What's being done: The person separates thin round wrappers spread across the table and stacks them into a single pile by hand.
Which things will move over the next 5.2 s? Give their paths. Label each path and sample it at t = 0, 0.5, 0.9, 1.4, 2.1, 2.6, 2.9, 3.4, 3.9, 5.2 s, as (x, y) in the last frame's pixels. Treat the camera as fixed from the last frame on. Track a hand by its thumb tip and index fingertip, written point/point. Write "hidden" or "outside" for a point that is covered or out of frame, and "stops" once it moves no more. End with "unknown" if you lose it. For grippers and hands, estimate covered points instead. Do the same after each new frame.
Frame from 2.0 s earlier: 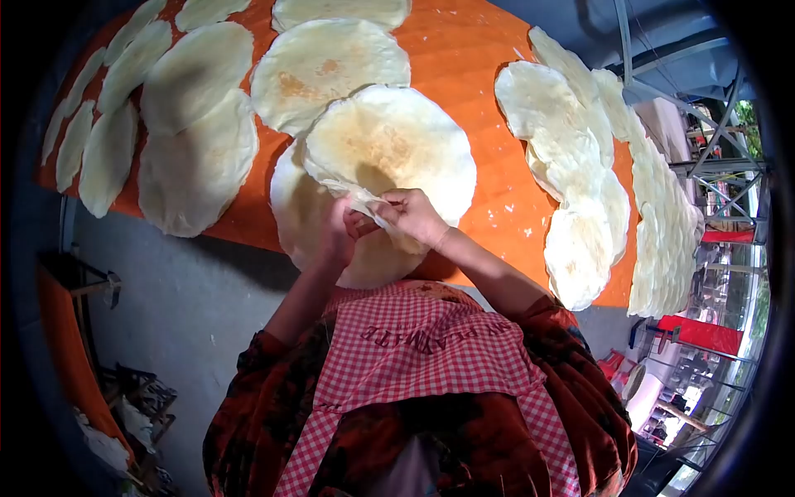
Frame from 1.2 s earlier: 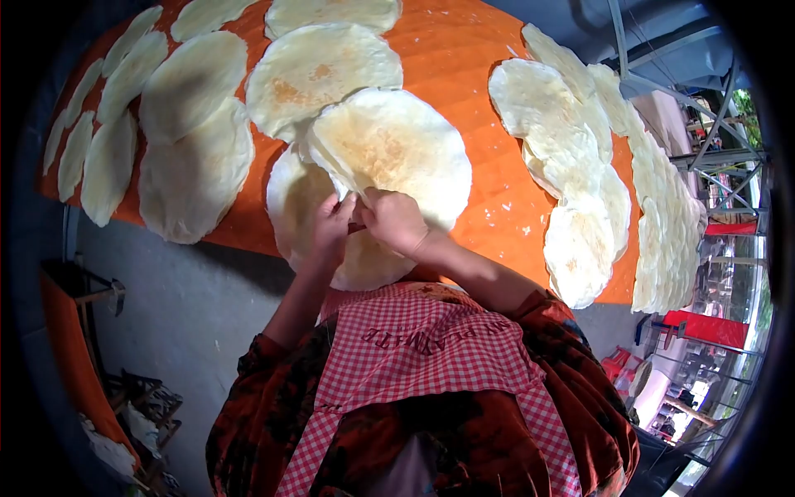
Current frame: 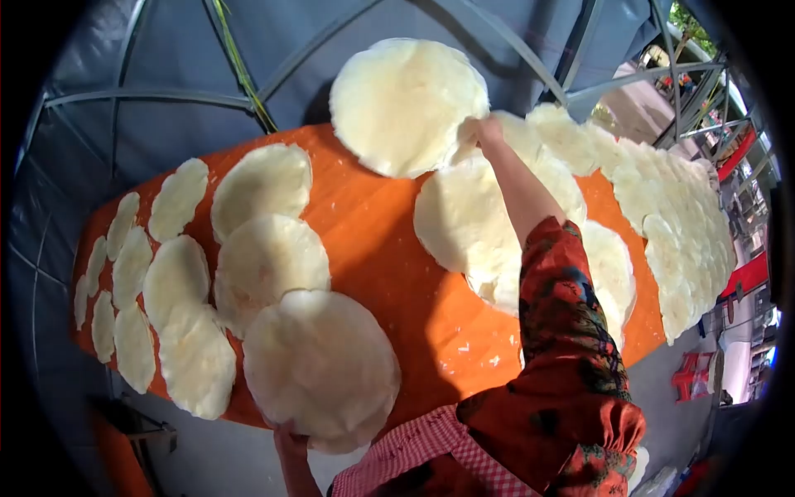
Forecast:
thin round pale wrapper: (407, 107) (432, 136) stops
thin round pale wrapper: (320, 363) (330, 360) (365, 340) (484, 356) (486, 371) stops
thin round pale wrapper: (345, 435) (345, 435) (345, 435) (345, 435) (345, 435) (310, 405) (248, 430) (195, 366) (195, 363) (277, 350)
thin round pale wrapper: hidden hidden hidden hidden hidden hidden hidden hidden (190, 383) (226, 376)
left hand: (292, 424)/(276, 405) (284, 399)/(288, 382) (230, 407)/(237, 391) (261, 441)/(265, 437) (254, 450)/(258, 447) (267, 461)/(270, 458) (232, 431)/(237, 428) (184, 368)/(196, 364) (185, 377)/(198, 374) (189, 387)/(199, 379)
right hand: (467, 120)/(474, 118) (337, 425)/(317, 394) (449, 321)/(447, 309) (524, 379)/(528, 370) (419, 431)/(422, 427) (361, 413)/(362, 402) (246, 381)/(241, 352) (191, 401)/(196, 381) (202, 394)/(201, 380) (334, 427)/(340, 415)

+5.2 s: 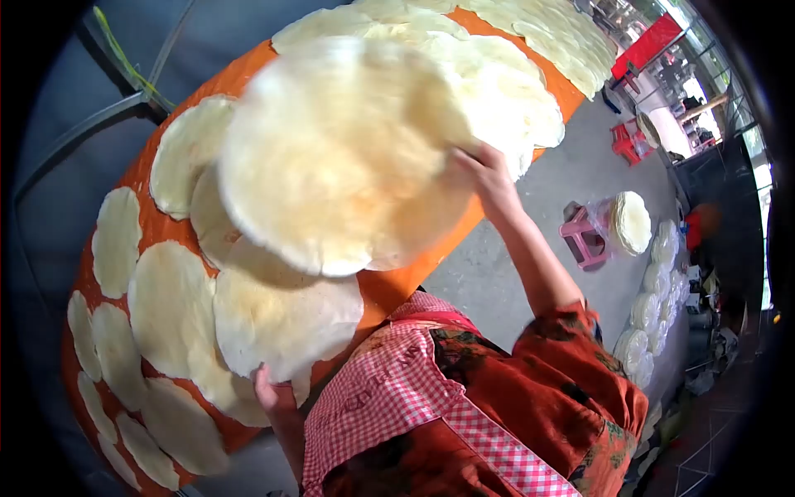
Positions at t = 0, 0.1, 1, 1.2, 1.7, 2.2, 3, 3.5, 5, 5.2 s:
thin round pale wrapper: (348, 155) (400, 164) (429, 196) stops
thin round pale wrapper: (288, 308) (284, 303) (284, 96) (367, 78) (355, 98) stops
round wrapper with browned spots: (217, 217) (217, 217) (217, 217) (217, 217) (250, 201) (117, 243) (256, 253) (264, 244) (235, 29) (246, 53)
left hand: (262, 367)/(263, 351) (263, 366)/(263, 351) (226, 355)/(226, 337) (262, 375)/(262, 364) (244, 367)/(243, 356) (202, 327)/(214, 300) (233, 299)/(242, 288) (232, 294)/(235, 284) (230, 358)/(232, 345) (239, 361)/(237, 349)
right hand: (454, 151)/(446, 150) (486, 190)/(483, 188) (356, 43)/(349, 40) (441, 84)/(446, 79) (301, 185)/(307, 188) (183, 258)/(171, 257) (249, 304)/(247, 284) (253, 274)/(255, 273) outside (285, 77)/(284, 79)

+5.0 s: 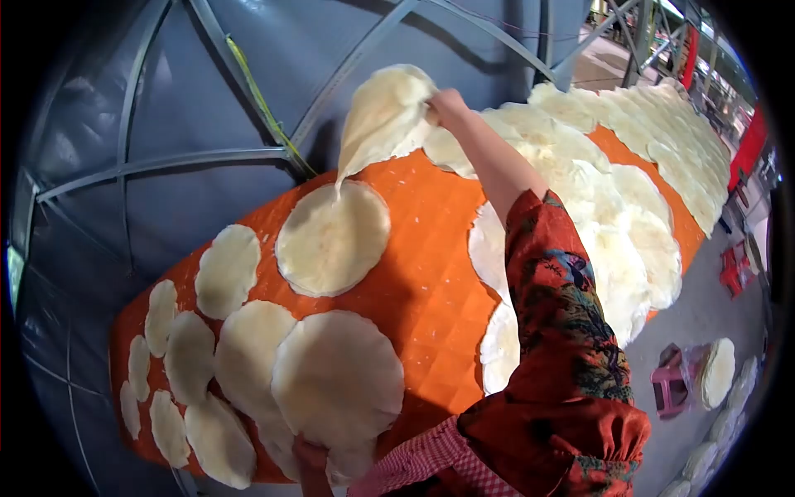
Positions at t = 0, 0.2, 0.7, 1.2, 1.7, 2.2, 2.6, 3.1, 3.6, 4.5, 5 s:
round wrapper with browned spots: (385, 122) (394, 145) (397, 163) stops
thin round pale wrapper: (337, 376) (337, 377) (324, 349) (462, 227) (446, 234) stops
thin round pale wrapper: (332, 237) (332, 237) (332, 237) (332, 237) (333, 240) (226, 256) (329, 390) (340, 388) (346, 379) (472, 290) (443, 326)
thin round pale wrapper: hidden hidden hidden hidden hidden hidden hidden (300, 430) (297, 425) (322, 413) (321, 410)
left hand: (303, 432)/(309, 422) (310, 436)/(312, 426) (285, 406)/(291, 395) (369, 412)/(370, 408) (332, 422)/(334, 418) (272, 417)/(283, 403) (287, 427)/(296, 411) (297, 430)/(307, 415) (318, 432)/(321, 423) (295, 449)/(301, 433) (307, 439)/(307, 429)
right hand: (423, 95)/(422, 101) (431, 190)/(430, 192) (323, 331)/(325, 327) (520, 224)/(524, 216) (363, 245)/(370, 247) (237, 304)/(222, 301) (323, 454)/(308, 426) (316, 429)/(322, 423) (323, 426)/(326, 423) (527, 264)/(541, 253) (312, 410)/(311, 402)

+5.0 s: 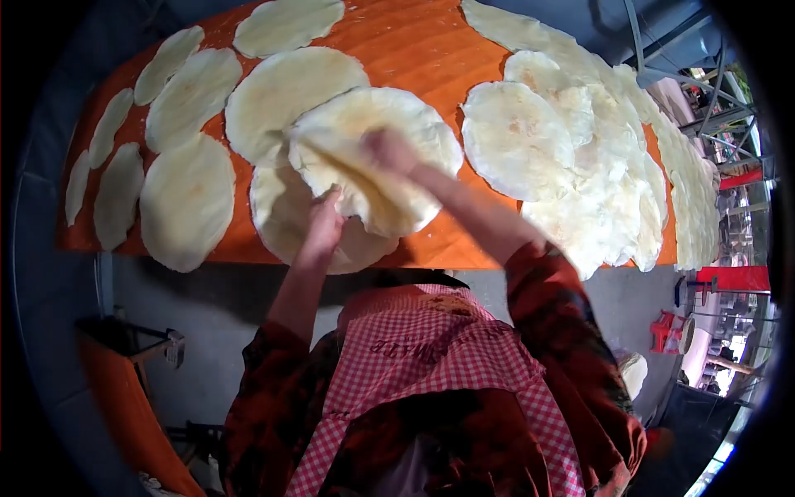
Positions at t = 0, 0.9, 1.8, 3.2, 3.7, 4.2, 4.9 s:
thin round pale wrapper: (375, 158) (380, 142) (459, 55) (438, 60) stops
thin round pale wrapper: hidden hidden (347, 138) (246, 184) (251, 183) (257, 178) (264, 174)
left hand: (338, 188)/(337, 181) (333, 194)/(336, 179) (298, 183)/(293, 171) (210, 208)/(221, 203) (222, 206)/(226, 206) (230, 209)/(230, 206) (237, 218)/(240, 209)
right hand: (366, 153)/(366, 146) (344, 195)/(358, 179) (506, 31)/(503, 28) (233, 216)/(241, 208) (228, 232)/(241, 212) (246, 222)/(250, 212) (248, 223)/(247, 223)

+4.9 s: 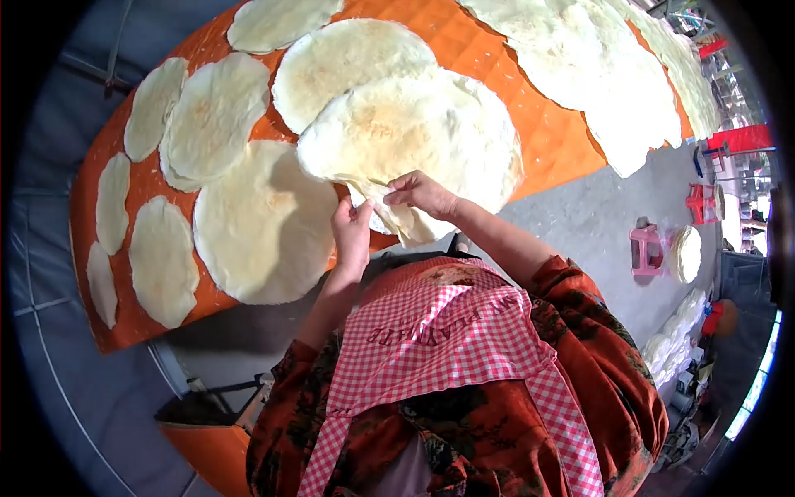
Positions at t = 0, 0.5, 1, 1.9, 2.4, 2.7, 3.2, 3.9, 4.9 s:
left hand: (371, 201)/(367, 191) (392, 192)/(391, 184) (308, 181)/(345, 161) (367, 189)/(356, 173) (368, 193)/(372, 181) (368, 194)/(374, 185) (369, 198)/(371, 185) (367, 196)/(368, 184) (369, 187)/(374, 189)
right hand: (387, 201)/(383, 202) (354, 144)/(353, 130) (405, 210)/(382, 182) (385, 188)/(378, 182) (380, 185)/(383, 186) (381, 190)/(387, 190) (395, 188)/(391, 192) (381, 193)/(383, 188) (387, 193)/(391, 180)

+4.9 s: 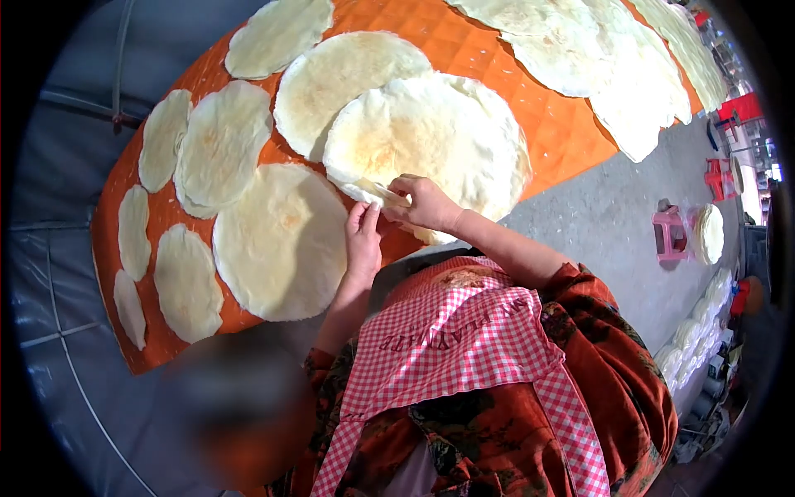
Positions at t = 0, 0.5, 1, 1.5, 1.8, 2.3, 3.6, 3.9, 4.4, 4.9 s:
thin round pale wrapper: (404, 149) (416, 156) (421, 156) (427, 156) (446, 139) (539, 131) (557, 135) stops
thin round pale wrapper: hidden hidden hidden hidden (341, 166) (298, 197) (455, 39) (477, 51) (483, 56) (483, 56)
left hand: (373, 203)/(378, 204) (399, 220)/(399, 221) (373, 194)/(364, 182) (383, 198)/(380, 186) (312, 190)/(307, 185) (267, 225)/(259, 215) (290, 198)/(289, 189) (355, 208)/(356, 202) (384, 203)/(385, 201) (325, 215)/(329, 213)
right hand: (390, 208)/(394, 194) (395, 189)/(398, 182) (381, 193)/(387, 188) (396, 192)/(398, 185) (510, 113)/(506, 111) (606, 124)/(602, 119) (527, 4)/outside (530, 48)/(531, 42) (548, 172)/(552, 178) (493, 190)/(491, 193)

